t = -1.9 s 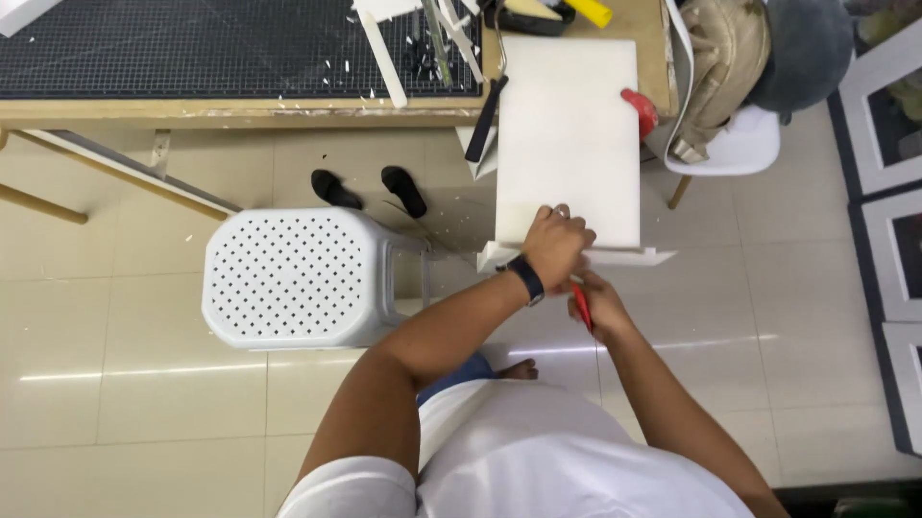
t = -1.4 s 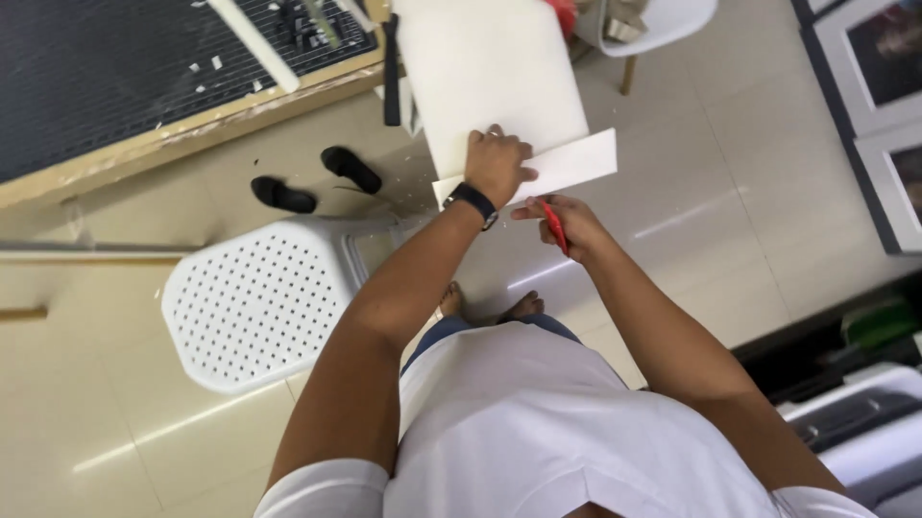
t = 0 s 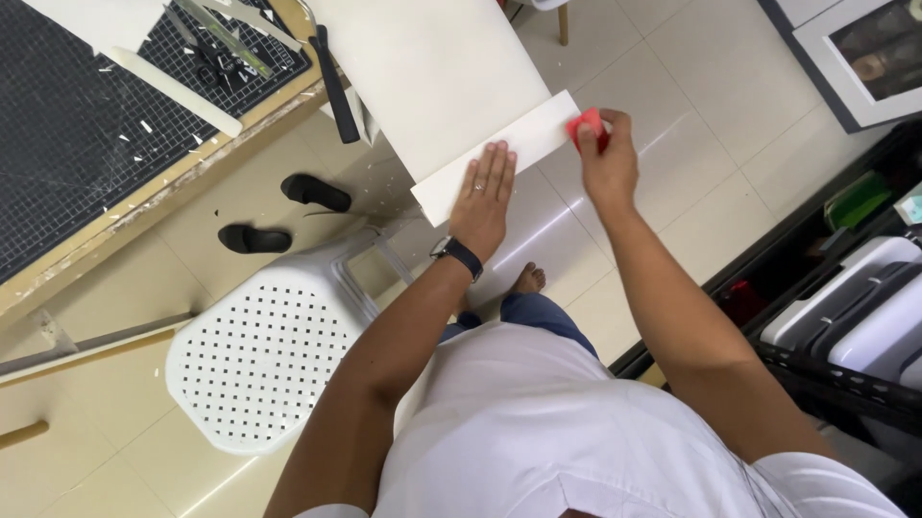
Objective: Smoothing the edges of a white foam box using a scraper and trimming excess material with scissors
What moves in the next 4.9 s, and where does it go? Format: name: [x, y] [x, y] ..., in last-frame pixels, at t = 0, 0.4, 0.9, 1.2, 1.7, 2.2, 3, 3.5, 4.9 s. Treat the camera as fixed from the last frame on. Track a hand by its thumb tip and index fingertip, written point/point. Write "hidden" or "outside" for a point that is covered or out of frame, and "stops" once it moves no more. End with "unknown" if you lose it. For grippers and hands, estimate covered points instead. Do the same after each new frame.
red plastic scraper: [588, 128] [592, 107] [576, 113] [570, 112] [486, 179] [526, 145] [462, 188] [438, 202] [432, 196]
left hand: [498, 199]/[511, 156] [475, 195]/[495, 147] [475, 196]/[494, 146] [476, 197]/[493, 146] [476, 203]/[467, 144] [477, 209]/[424, 145] [472, 216]/[412, 186] [464, 225]/[412, 186] [461, 222]/[415, 185]
right hand: [585, 126]/[603, 111] [611, 132]/[604, 86] [595, 137]/[592, 96] [588, 141]/[586, 95] [498, 194]/[490, 164] [540, 164]/[538, 143] [477, 204]/[465, 177] [452, 213]/[439, 186] [448, 207]/[431, 178]

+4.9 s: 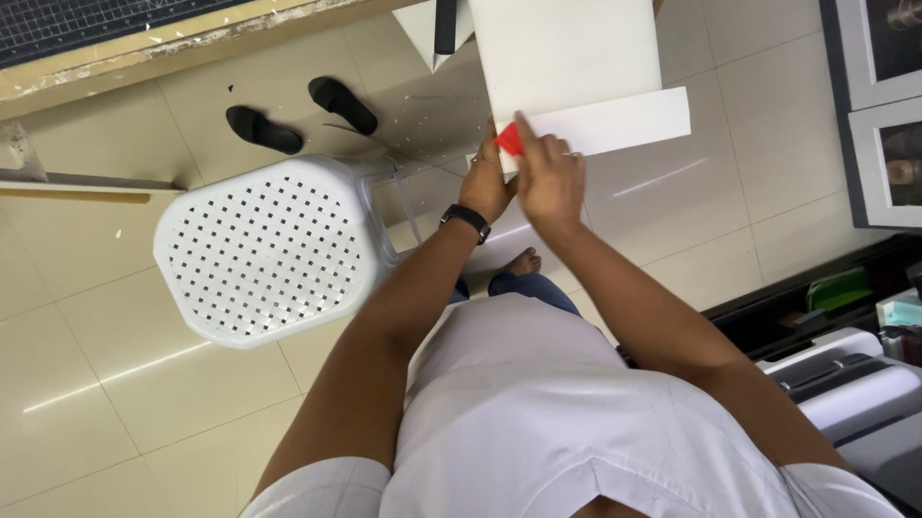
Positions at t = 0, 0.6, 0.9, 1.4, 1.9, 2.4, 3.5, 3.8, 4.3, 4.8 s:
red plastic scraper: [510, 138] [587, 114] [585, 114] [583, 115] [582, 116] [581, 117] [579, 125] [578, 124] [578, 123] [614, 117]
left hand: [522, 177]/[489, 121] [534, 171]/[483, 139] [523, 172]/[485, 143] [514, 175]/[478, 151] [511, 174]/[471, 157] [515, 179]/[467, 175] [520, 184]/[455, 182] [528, 177]/[454, 173] [534, 179]/[458, 178] [503, 175]/[455, 133]
right hand: [520, 156]/[518, 118] [591, 128]/[605, 89] [590, 128]/[604, 89] [588, 128]/[600, 88] [587, 130]/[596, 90] [588, 131]/[596, 90] [587, 136]/[592, 96] [587, 135]/[591, 96] [586, 134]/[591, 95] [619, 129]/[629, 89]

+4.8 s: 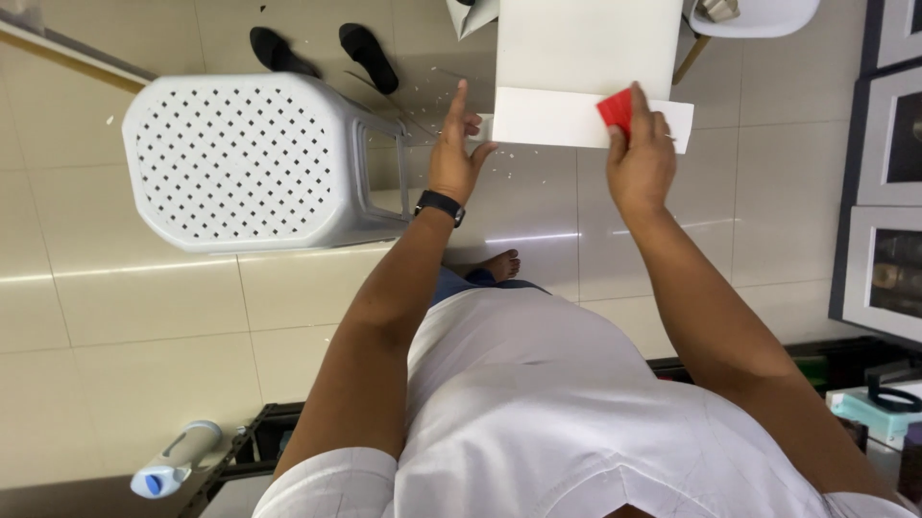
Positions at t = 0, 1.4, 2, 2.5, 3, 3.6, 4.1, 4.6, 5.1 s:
red plastic scraper: [617, 111] [511, 116] [597, 121] [675, 135] [675, 118] [670, 127] [654, 113] [656, 141] [646, 119]
white foam box: [592, 119] [586, 120] [582, 126] [560, 125] [561, 123] [579, 111] [568, 124] stops
left hand: [496, 146]/[457, 85] [514, 143]/[501, 107] [512, 155]/[501, 114] [492, 154]/[477, 134] [488, 154]/[474, 130] [555, 165]/[547, 104] [608, 149]/[618, 131] [608, 149]/[618, 129] [577, 148]/[580, 120]
right hand: [618, 126]/[637, 86] [513, 139]/[522, 105] [603, 156]/[601, 151] [680, 171]/[697, 126] [671, 143]/[695, 107] [673, 142]/[679, 113] [667, 122]/[657, 106] [670, 147]/[659, 132] [657, 126]/[648, 107]

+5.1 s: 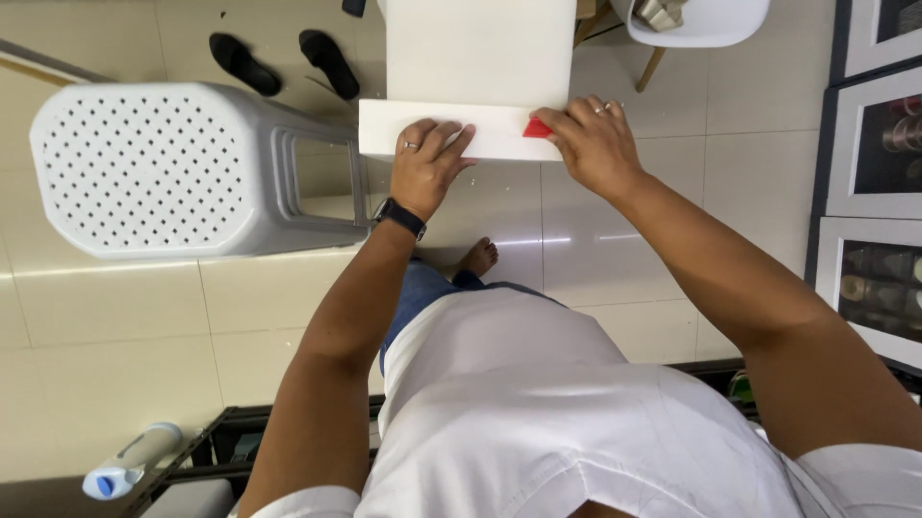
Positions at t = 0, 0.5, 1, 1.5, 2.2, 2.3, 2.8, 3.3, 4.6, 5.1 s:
red plastic scraper: [537, 128] [462, 119] [477, 140] [417, 121] [380, 127] [382, 135] [432, 116] [390, 119] [544, 143] [454, 139]
white foam box: [462, 131] [460, 122] [486, 128] [481, 127] [479, 127] [482, 128] [475, 127] [481, 128] stops
left hand: [476, 156]/[473, 128] [472, 156]/[447, 125] [450, 156]/[365, 105] [451, 160]/[376, 106] [440, 155]/[395, 114] [443, 159]/[392, 115] [445, 157]/[385, 112] [439, 153]/[385, 109] [425, 160]/[394, 117] [415, 156]/[397, 117]
right hand: [548, 136]/[539, 116] [477, 130]/[465, 108] [490, 148]/[474, 122] [429, 130]/[418, 110] [412, 115]/[379, 115] [397, 136]/[382, 127] [446, 125]/[438, 101] [406, 126]/[397, 107] [546, 160]/[557, 119] [452, 161]/[467, 129]

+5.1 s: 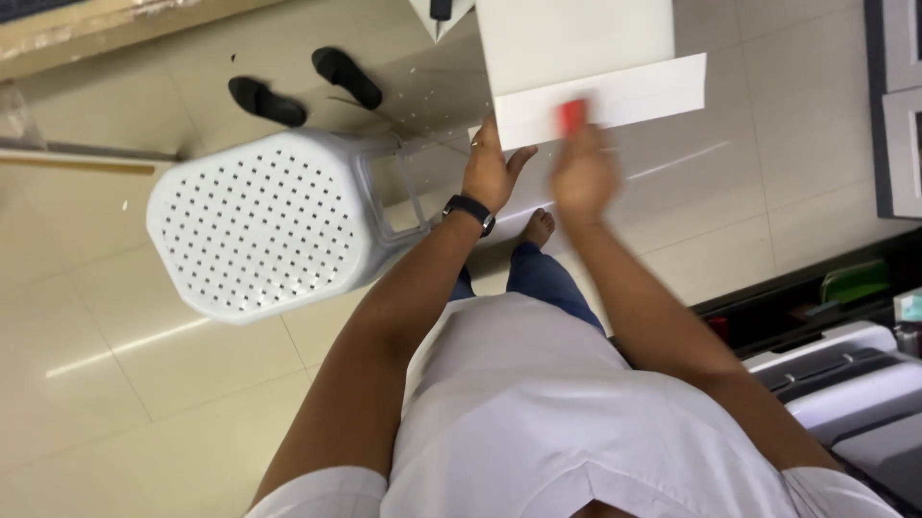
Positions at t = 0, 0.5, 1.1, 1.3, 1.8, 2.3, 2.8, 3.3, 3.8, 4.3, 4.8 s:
red plastic scraper: [572, 117] [532, 123] [715, 97] [546, 123] [621, 109] [689, 89] [672, 93] [701, 96] [673, 105] [642, 108] [719, 98]
white foam box: [601, 102] [599, 105] [593, 107] [572, 109] stops
left hand: [533, 145]/[501, 111] [529, 150]/[513, 116] [518, 157]/[502, 137] [499, 157]/[486, 138] [496, 158]/[487, 138] [499, 157]/[484, 144] [500, 158]/[482, 148] [499, 158]/[478, 142] [500, 158]/[482, 144] [496, 160]/[474, 151] [498, 161]/[474, 152]
right hand: [572, 139]/[587, 102] [544, 149]/[545, 104] [708, 120]/[748, 79] [569, 162]/[557, 109] [637, 155]/[632, 96] [702, 131]/[715, 74] [691, 147]/[692, 81] [696, 116]/[735, 77] [678, 129]/[702, 86] [655, 144]/[670, 121] [715, 126]/[750, 80]

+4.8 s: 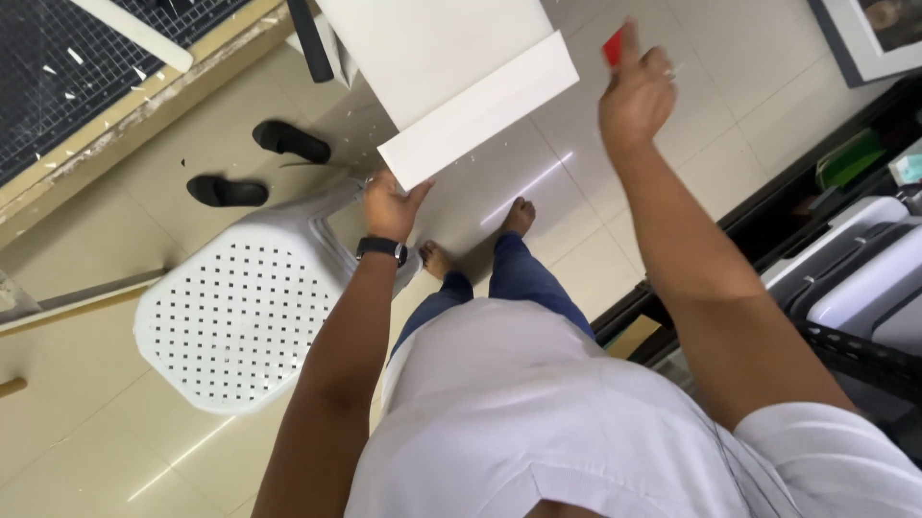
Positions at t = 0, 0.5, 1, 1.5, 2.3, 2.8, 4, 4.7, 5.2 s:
red plastic scraper: [615, 46] [468, 126] [451, 134] [563, 67] [572, 66] [468, 123] [451, 130] [643, 15] [555, 46]
white foam box: [478, 111] [477, 110] [477, 111] [478, 108] [488, 105] [503, 92] [502, 92] [493, 95] [476, 110]
left hand: [431, 181]/[407, 181] [433, 175]/[405, 176] [434, 178]/[403, 181] [432, 177]/[405, 174] [442, 175]/[417, 165] [453, 163]/[419, 147] [455, 164]/[421, 140] [449, 160]/[419, 148] [437, 172]/[404, 159]
right hand: [623, 73]/[636, 19] [483, 147]/[478, 120] [467, 155]/[452, 120] [565, 85]/[589, 38] [575, 87]/[597, 43] [478, 149]/[476, 112] [477, 151]/[454, 106] [639, 42]/outside [563, 48]/[561, 35]

